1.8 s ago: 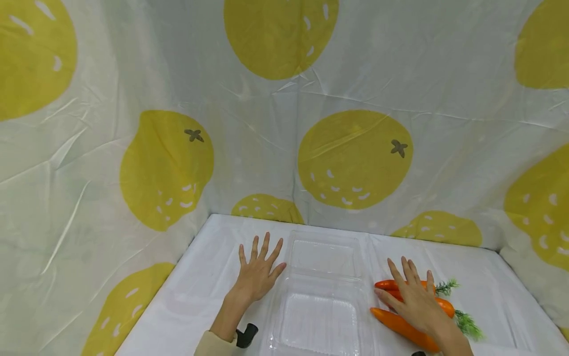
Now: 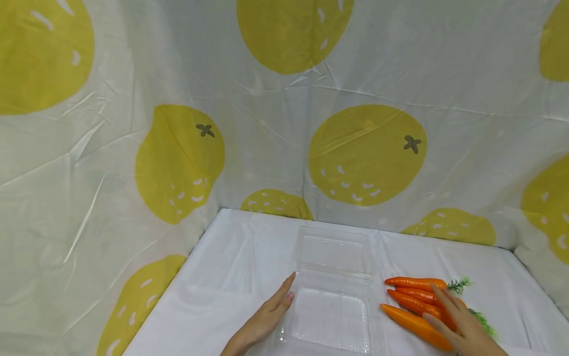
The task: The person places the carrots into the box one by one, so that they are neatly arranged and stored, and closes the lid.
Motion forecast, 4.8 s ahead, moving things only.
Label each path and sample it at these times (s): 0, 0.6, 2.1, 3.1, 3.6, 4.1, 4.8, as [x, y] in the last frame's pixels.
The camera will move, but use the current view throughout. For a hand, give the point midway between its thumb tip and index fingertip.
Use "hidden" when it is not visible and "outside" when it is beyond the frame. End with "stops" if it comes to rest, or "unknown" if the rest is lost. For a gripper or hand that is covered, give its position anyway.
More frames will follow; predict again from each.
light orange toy carrot: [416, 326] [416, 326] [421, 321] [412, 284] [377, 279] [352, 289] [340, 295]
right hand: [423, 299] [431, 316] [426, 326] [419, 290] [384, 284] [356, 291] [342, 297]

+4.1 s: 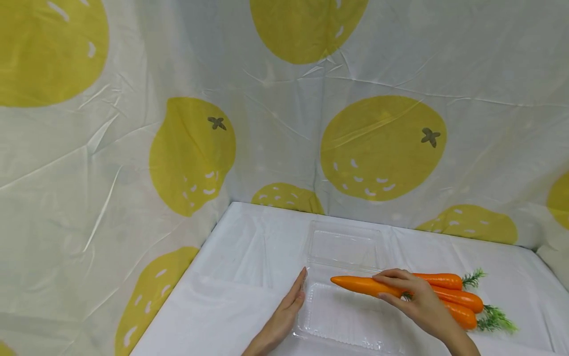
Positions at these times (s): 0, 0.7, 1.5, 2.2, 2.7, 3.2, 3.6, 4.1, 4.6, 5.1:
light orange toy carrot: [366, 286] [354, 292] [347, 295] [343, 291] stops
right hand: [370, 288] [355, 294] [353, 295] [348, 296] [347, 296] [346, 296] [355, 285] [397, 269] [432, 274] [452, 288]

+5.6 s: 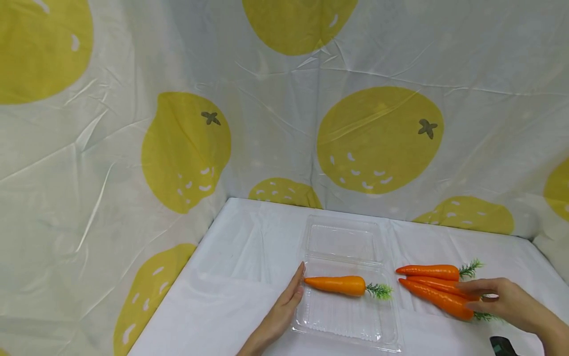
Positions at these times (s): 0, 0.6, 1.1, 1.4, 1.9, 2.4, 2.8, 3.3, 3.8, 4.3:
thick dark orange toy carrot: [438, 298] [437, 298] [434, 298] [434, 298] [432, 297] [433, 286] [434, 280] [429, 270] [408, 268] [382, 272]
right hand: [453, 298] [444, 301] [439, 300] [438, 301] [437, 301] [443, 291] [441, 285] [437, 278] [414, 276] [389, 281]

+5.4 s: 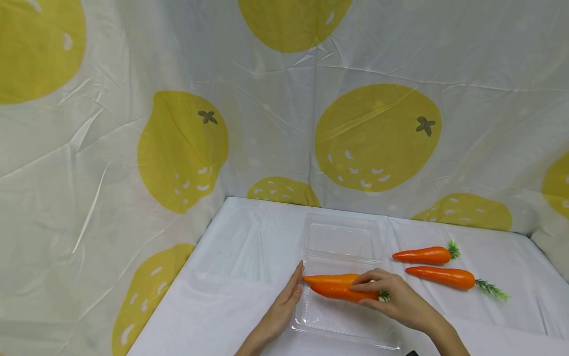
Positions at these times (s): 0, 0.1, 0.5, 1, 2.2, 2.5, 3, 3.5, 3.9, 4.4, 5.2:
thick dark orange toy carrot: [346, 292] [345, 293] [342, 297] [337, 301] [335, 296] [340, 299] stops
right hand: [349, 299] [348, 301] [344, 303] [340, 308] [336, 304] [340, 296] [379, 269] [412, 264] [427, 264] [439, 267] [443, 275]

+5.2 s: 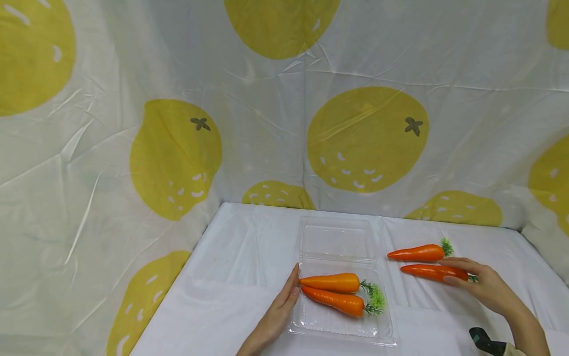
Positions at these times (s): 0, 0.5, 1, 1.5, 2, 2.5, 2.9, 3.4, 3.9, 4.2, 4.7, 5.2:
slender dark orange toy carrot: [436, 272] [435, 274] [433, 275] [432, 275] [428, 269] [424, 263] [417, 257] [397, 259] [379, 267] [367, 276] [353, 286] [342, 298]
right hand: [437, 272] [438, 276] [436, 277] [435, 279] [433, 275] [429, 268] [423, 263] [403, 265] [385, 273] [372, 280] [358, 290] [344, 302]

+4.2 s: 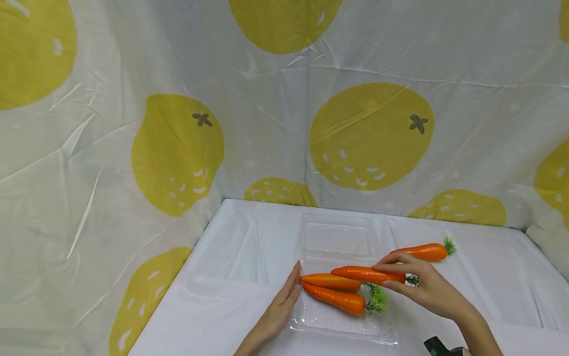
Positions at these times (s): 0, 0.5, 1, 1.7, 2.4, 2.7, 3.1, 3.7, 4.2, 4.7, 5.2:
slender dark orange toy carrot: [369, 275] [355, 285] [344, 297] [333, 307] [333, 311] [332, 313] [332, 315] stops
right hand: [374, 279] [360, 289] [346, 301] [329, 313] [329, 315] [330, 318] [330, 322] [331, 322] [333, 310] [345, 293] [357, 279]

